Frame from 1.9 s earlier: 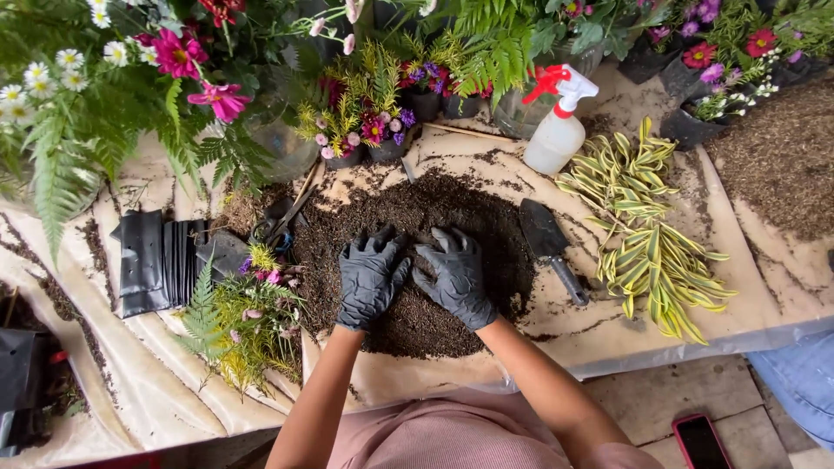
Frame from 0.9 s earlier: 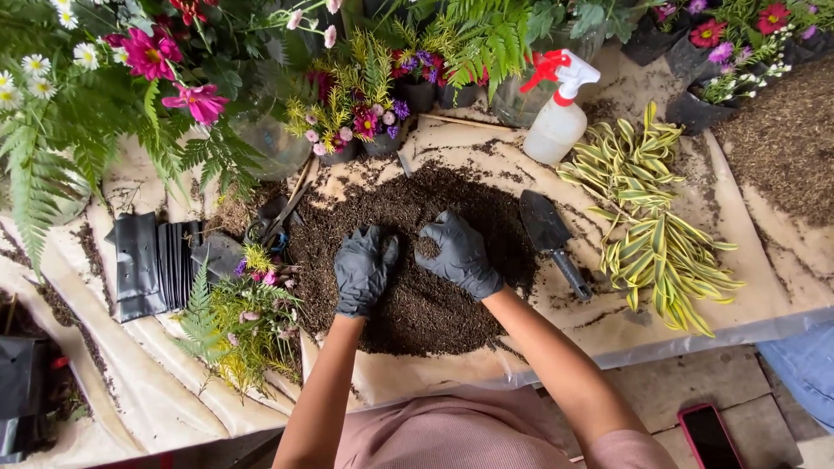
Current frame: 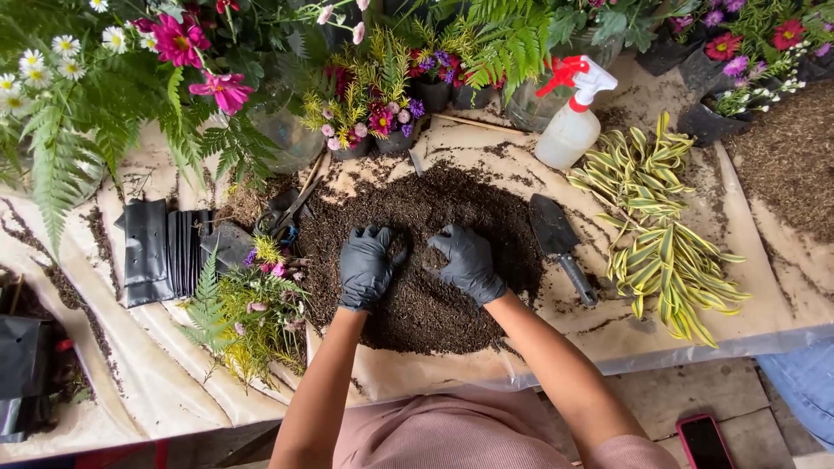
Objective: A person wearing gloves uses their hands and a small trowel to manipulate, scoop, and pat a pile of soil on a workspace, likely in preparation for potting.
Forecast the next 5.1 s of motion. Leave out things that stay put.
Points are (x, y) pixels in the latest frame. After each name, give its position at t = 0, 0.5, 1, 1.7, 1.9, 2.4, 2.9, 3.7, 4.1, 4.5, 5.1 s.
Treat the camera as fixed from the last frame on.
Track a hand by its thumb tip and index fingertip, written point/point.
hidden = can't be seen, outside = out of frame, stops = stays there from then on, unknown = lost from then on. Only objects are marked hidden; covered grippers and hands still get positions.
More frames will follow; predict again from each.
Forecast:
left hand: (403, 254)/(393, 234) (391, 255)/(384, 224) (391, 256)/(379, 221) (406, 264)/(397, 238) (402, 258)/(400, 229) (397, 234)/(400, 215) (406, 244)/(400, 225) (397, 243)/(395, 231) (405, 252)/(402, 227) (413, 240)/(399, 233) (379, 227)/(377, 213)
right hand: (433, 270)/(431, 243) (419, 199)/(415, 196) (411, 227)/(401, 213) (429, 267)/(427, 237) (425, 255)/(428, 226) (432, 226)/(429, 214) (420, 256)/(424, 231) (477, 240)/(486, 213) (426, 242)/(425, 223) (427, 258)/(432, 241) (451, 227)/(447, 212)

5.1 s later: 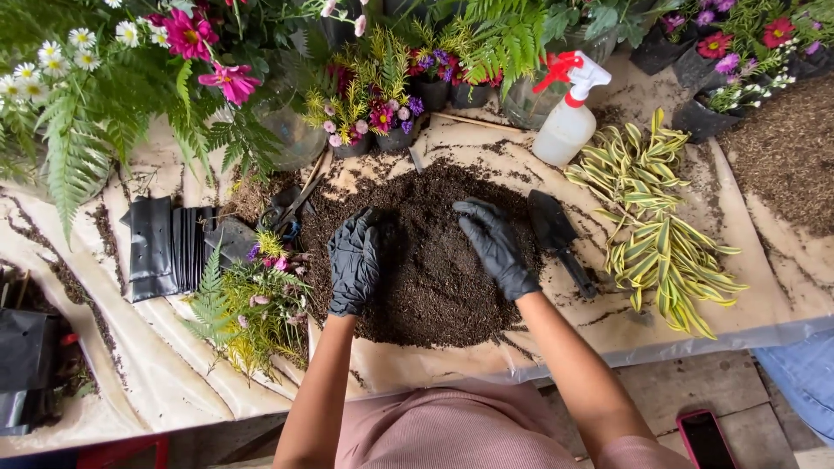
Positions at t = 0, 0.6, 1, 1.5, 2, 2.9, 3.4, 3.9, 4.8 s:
left hand: (380, 223)/(378, 211) (380, 240)/(385, 227) (380, 238)/(375, 216) (368, 235)/(368, 201) (380, 239)/(376, 211) (417, 260)/(404, 216) (397, 248)/(394, 207) (395, 249)/(387, 220) (387, 252)/(373, 222)
right hand: (450, 223)/(447, 210) (449, 187)/(437, 177) (448, 165)/(437, 156) (381, 266)/(377, 243) (442, 238)/(444, 204) (445, 264)/(444, 214) (415, 249)/(408, 219) (440, 257)/(428, 241) (388, 180)/(377, 179)

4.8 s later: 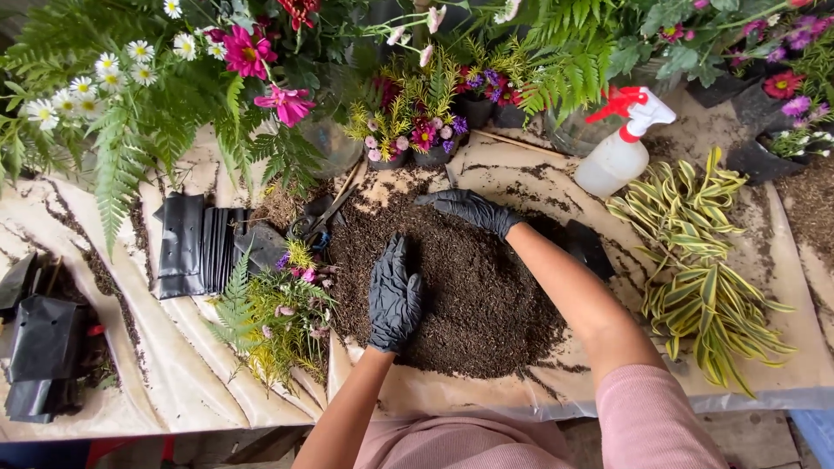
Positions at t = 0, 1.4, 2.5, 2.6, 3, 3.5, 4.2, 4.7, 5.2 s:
left hand: (418, 275)/(406, 241) (452, 329)/(445, 239) (424, 276)/(415, 243) (423, 279)/(411, 245) (415, 276)/(411, 245) (413, 275)/(404, 240) (408, 279)/(399, 247) (413, 276)/(402, 242) (414, 280)/(405, 240)
right hand: (427, 201)/(413, 197) (478, 320)/(479, 232) (456, 351)/(470, 274) (461, 340)/(471, 274) (499, 278)/(496, 239) (412, 280)/(407, 252) (486, 303)/(492, 228) (502, 338)/(509, 253) (485, 294)/(492, 234)

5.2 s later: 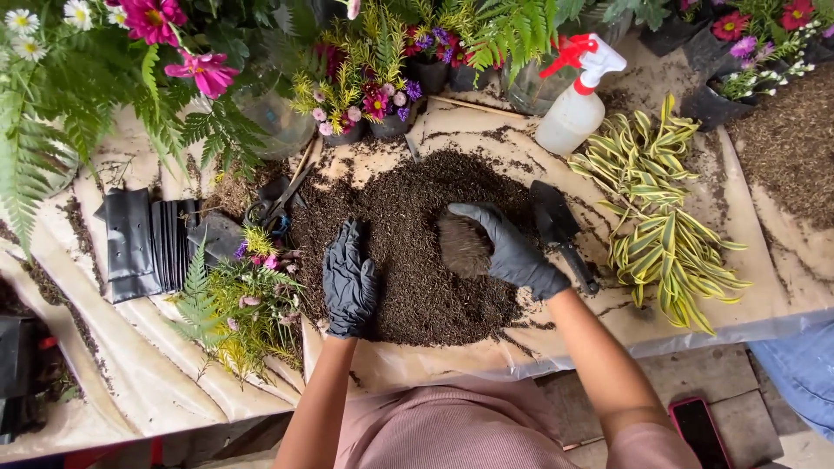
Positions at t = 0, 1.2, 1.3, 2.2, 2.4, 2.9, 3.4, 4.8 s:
left hand: (375, 259)/(363, 219) (357, 260)/(318, 221) (359, 258)/(320, 220) (402, 255)/(389, 208) (396, 248)/(384, 207) (388, 181)/(383, 168) (391, 177)/(399, 170) (409, 261)/(394, 204)
right hand: (449, 266)/(452, 204) (334, 193)/(316, 194) (358, 205)/(328, 207) (460, 257)/(453, 206) (460, 250)/(432, 204) (448, 181)/(447, 151) (442, 177)/(430, 162) (419, 236)/(410, 198)

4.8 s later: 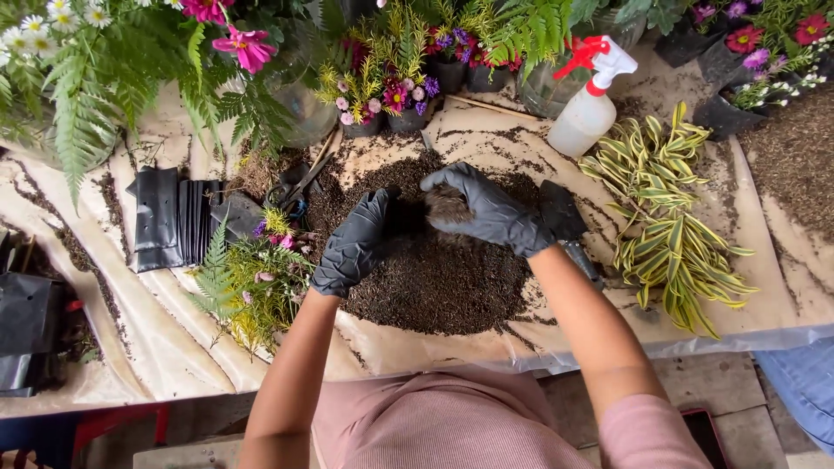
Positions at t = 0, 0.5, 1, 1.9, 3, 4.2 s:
left hand: (417, 246)/(406, 191) (397, 230)/(390, 204) (418, 301)/(396, 204) (410, 301)/(394, 228) (396, 239)/(387, 212) (387, 218)/(372, 188)
right hand: (428, 222)/(421, 186) (425, 233)/(420, 213) (471, 280)/(501, 197) (473, 320)/(485, 228) (511, 253)/(510, 240) (431, 141)/(404, 159)

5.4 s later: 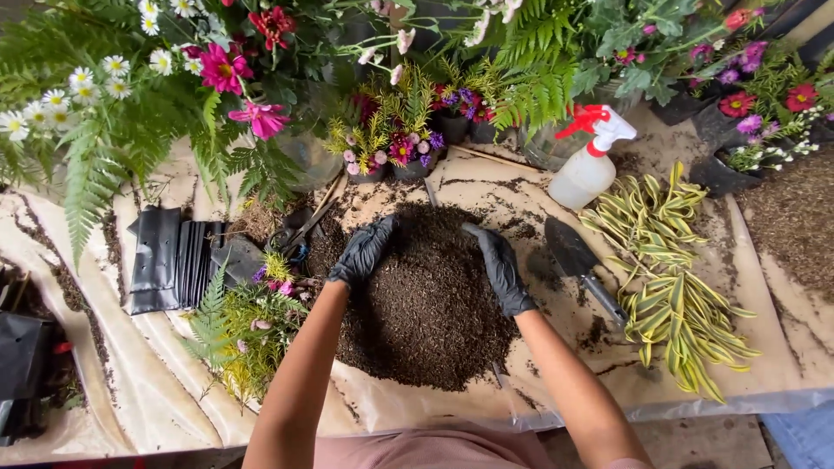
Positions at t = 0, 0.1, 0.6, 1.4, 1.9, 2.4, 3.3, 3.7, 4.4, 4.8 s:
pile of dark soil: (421, 297) (420, 300) (423, 296) (439, 300) (432, 297) (432, 298) (431, 296) (437, 304) stops
left hand: (397, 216)/(401, 217) (402, 221)/(418, 227) (389, 262)/(388, 239) (451, 284)/(438, 246) (415, 283)/(395, 249) (398, 281)/(372, 253) (386, 282)/(364, 250) (395, 285)/(380, 250) (412, 286)/(406, 268) (440, 288)/(438, 283)
right hand: (495, 235)/(473, 220) (463, 239)/(453, 224) (422, 302)/(421, 274) (468, 269)/(457, 251) (430, 204)/(403, 215) (402, 228)/(383, 226) (415, 257)/(408, 247) (441, 259)/(433, 250) (442, 273)/(432, 263) (442, 286)/(438, 270)

